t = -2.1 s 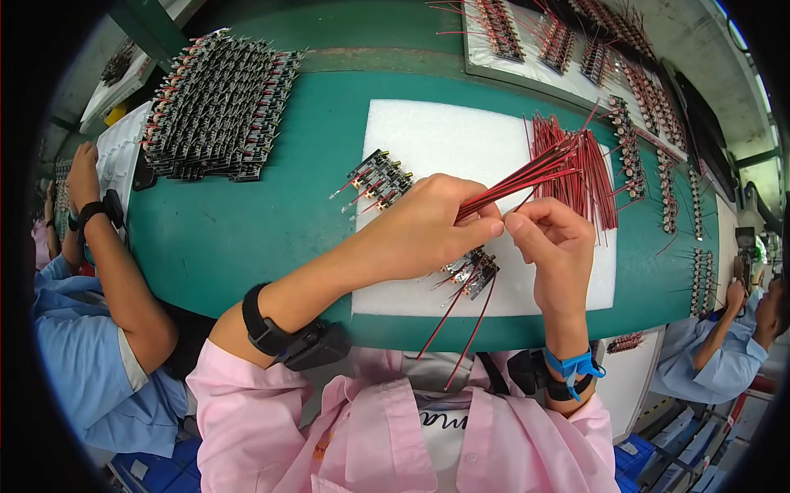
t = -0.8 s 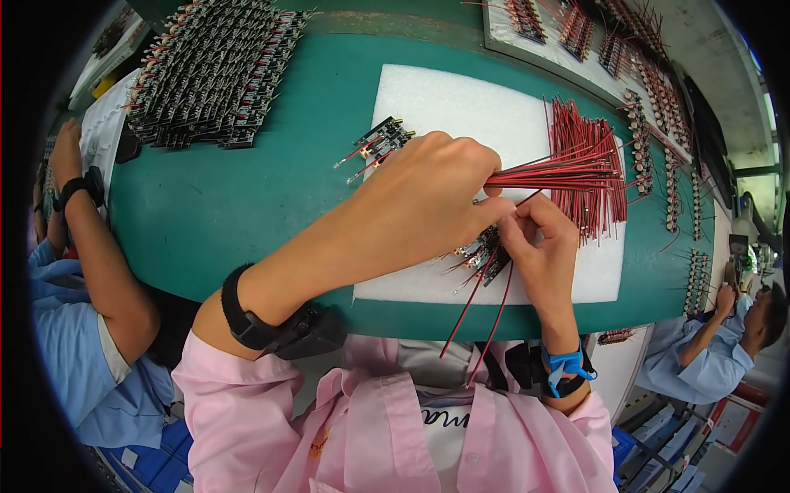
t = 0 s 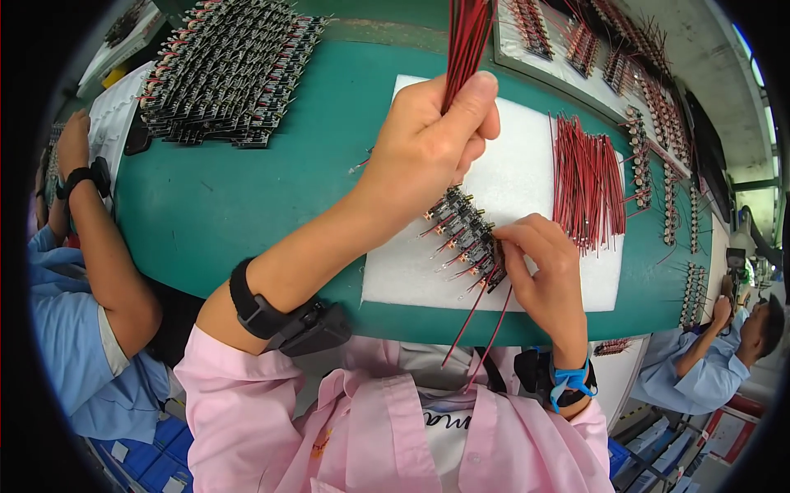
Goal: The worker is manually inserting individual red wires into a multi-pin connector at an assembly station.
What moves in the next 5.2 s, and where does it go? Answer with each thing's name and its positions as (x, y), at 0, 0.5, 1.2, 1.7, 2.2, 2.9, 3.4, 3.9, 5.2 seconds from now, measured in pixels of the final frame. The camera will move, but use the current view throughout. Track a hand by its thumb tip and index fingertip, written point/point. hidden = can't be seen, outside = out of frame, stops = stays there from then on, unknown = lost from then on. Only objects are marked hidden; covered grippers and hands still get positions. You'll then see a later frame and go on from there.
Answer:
bundle of red wires: (465, 55) (473, 124) (518, 124) (548, 158) (543, 183) (532, 148) (537, 141) (536, 134) (384, 110)
single red wire: (498, 248) (456, 292) stops
single red wire: hidden hidden (596, 157) (605, 169) (577, 195) (529, 184) (532, 185) (535, 185) (503, 320)
left hand: (492, 80)/(492, 131) (500, 116)/(525, 152) (523, 162)/(507, 169) (520, 200)/(508, 202) (498, 208)/(484, 207) (495, 182)/(471, 181) (498, 174)/(473, 173) (502, 170)/(471, 157) (381, 142)/(352, 144)
right hand: (512, 244)/(506, 234) (509, 197)/(504, 192) (547, 182)/(544, 190) (541, 189)/(539, 194) (514, 211)/(514, 208) (495, 214)/(503, 216) (497, 213)/(506, 217) (501, 213)/(507, 214) (492, 293)/(520, 261)

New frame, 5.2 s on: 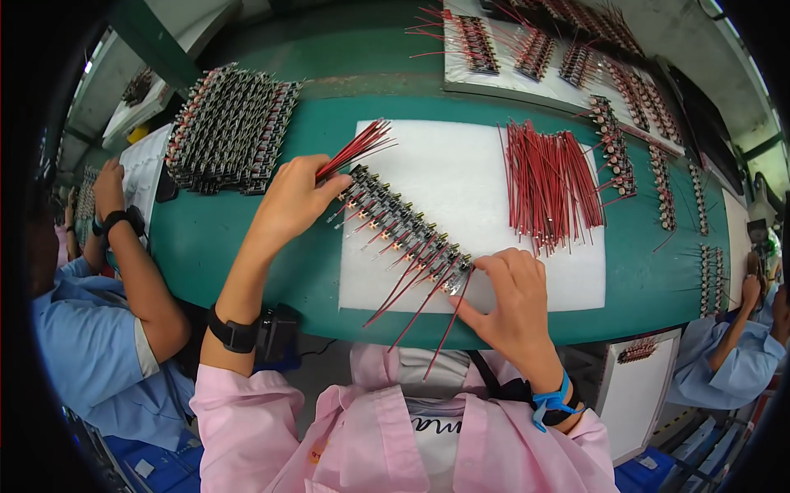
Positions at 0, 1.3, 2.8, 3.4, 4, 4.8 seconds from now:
bundle of red wires: (348, 153) (401, 127) (335, 84) (413, 109) (477, 131) (486, 161)
black circuit board strip: (405, 227) (440, 251) stops
left hand: (348, 180)/(327, 184) (415, 118)/(449, 144) (367, 78)/(362, 125) (436, 118)/(473, 137) (487, 171)/(487, 179) (470, 202)/(465, 205)
right hand: (464, 300)/(481, 266) (497, 234)/(503, 235) (514, 214)/(518, 220) (454, 165)/(452, 162) (505, 149)/(497, 157) (482, 194)/(485, 193)

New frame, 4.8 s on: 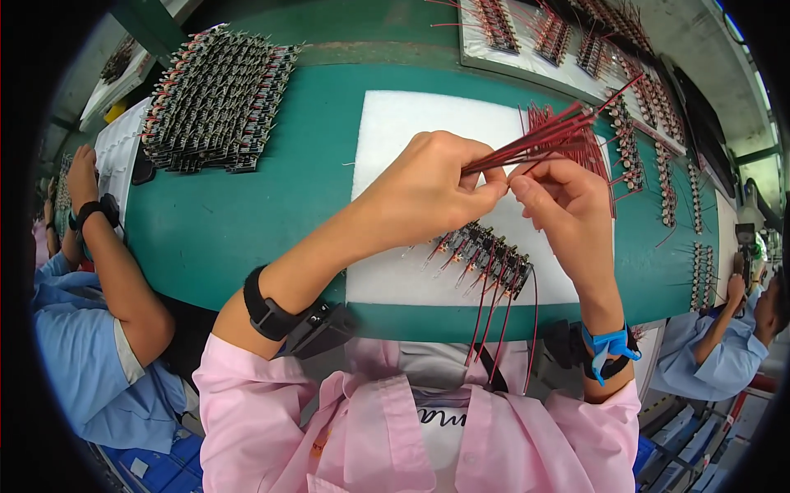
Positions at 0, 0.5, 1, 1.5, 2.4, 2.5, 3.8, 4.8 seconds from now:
bundle of red wires: (521, 147) (523, 199) (522, 172) (521, 164) (422, 113) (425, 112) (406, 97) (507, 119)
single red wire: (578, 123) (540, 191) (531, 179) (525, 178) (462, 305) stops
single red wire: hidden hidden hidden hidden hidden hidden (486, 95) (545, 120)
left hand: (501, 190)/(493, 192) (484, 216)/(480, 206) (493, 194)/(465, 183) (494, 184)/(467, 175) (447, 94)/(476, 118) (449, 95)/(479, 119) (438, 83)/(472, 105) (482, 163)/(475, 165)
right hand: (514, 183)/(515, 181) (499, 217)/(497, 209) (494, 224)/(497, 213) (493, 221)/(494, 210) (510, 205)/(505, 197) (507, 193)/(504, 186) (486, 144)/(488, 159) (504, 147)/(504, 157)

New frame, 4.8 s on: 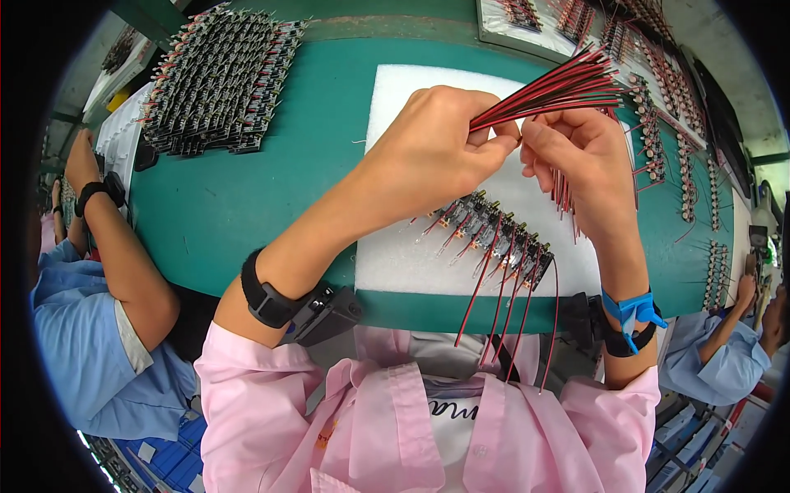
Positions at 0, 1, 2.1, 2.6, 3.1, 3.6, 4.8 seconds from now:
bundle of red wires: (533, 97) (506, 83) (509, 85) (510, 83) (512, 84) (515, 83) (525, 82)
single red wire: (574, 101) (528, 133) (533, 133) (535, 127) (545, 132) (549, 136) (556, 135)
left hand: (506, 144)/(498, 145) (492, 150)/(467, 145) (494, 147)/(467, 141) (494, 148)/(464, 140) (497, 146)/(467, 141) (492, 150)/(462, 138) (505, 147)/(475, 137)
right hand: (530, 127)/(530, 138) (499, 191)/(505, 196) (500, 190)/(508, 196) (502, 194)/(511, 198) (502, 191)/(509, 194) (503, 189)/(513, 196) (508, 193)/(513, 194)

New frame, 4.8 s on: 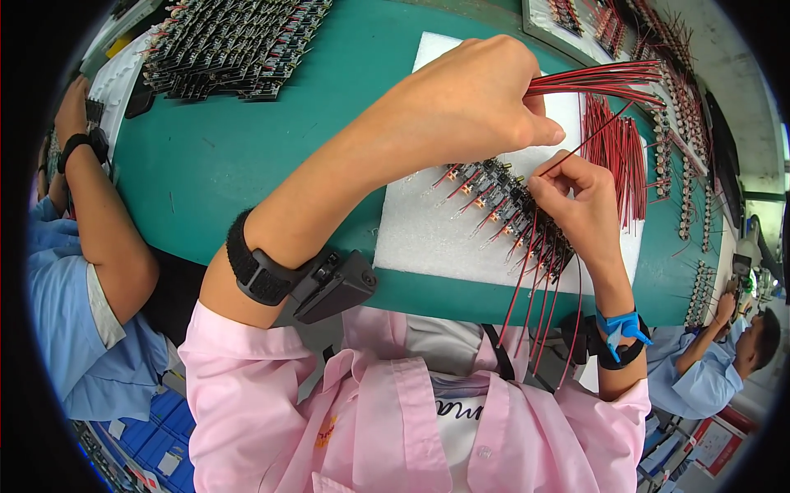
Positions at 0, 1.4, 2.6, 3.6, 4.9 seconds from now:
bundle of red wires: (583, 79) (539, 75) (552, 81) (492, 153) (502, 198)
single red wire: (590, 136) (593, 137) (597, 155) (595, 130) (606, 153)
left hand: (553, 136)/(521, 121) (497, 127)/(462, 102) (512, 124)/(464, 100) (441, 173)/(461, 157) (422, 191)/(464, 166)

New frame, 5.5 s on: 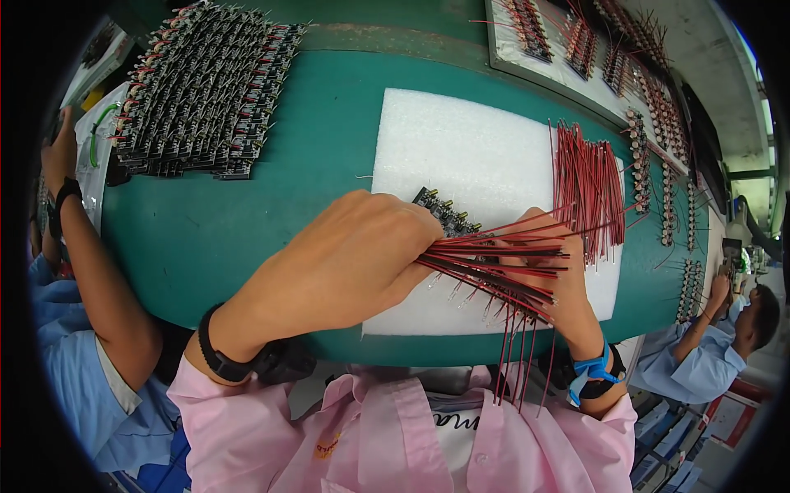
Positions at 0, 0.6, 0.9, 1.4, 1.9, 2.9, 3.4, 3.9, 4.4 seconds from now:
bundle of red wires: (481, 263) (364, 73) (439, 81) (444, 115) (440, 66) (519, 152) (528, 196) (523, 182) (525, 131)
single red wire: (574, 230) (511, 305) (477, 340) stops
single red wire: hidden hidden hidden (485, 129) (567, 97) (589, 153) (618, 153) (571, 182) (530, 171)
left hand: (395, 268)/(430, 232) (429, 111)/(405, 174) (459, 76)/(478, 130) (475, 89)/(514, 119) (484, 103)/(491, 139) (517, 198)/(510, 191) (500, 210)/(506, 197) (488, 208)/(473, 202) (497, 170)/(455, 172)
right hand: (506, 247)/(510, 243) (506, 249)/(507, 244) (523, 220)/(525, 216) (502, 176)/(504, 190) (532, 169)/(527, 176) (535, 186)/(530, 179) (530, 207)/(527, 203) (505, 215)/(504, 211) (490, 221)/(494, 222)

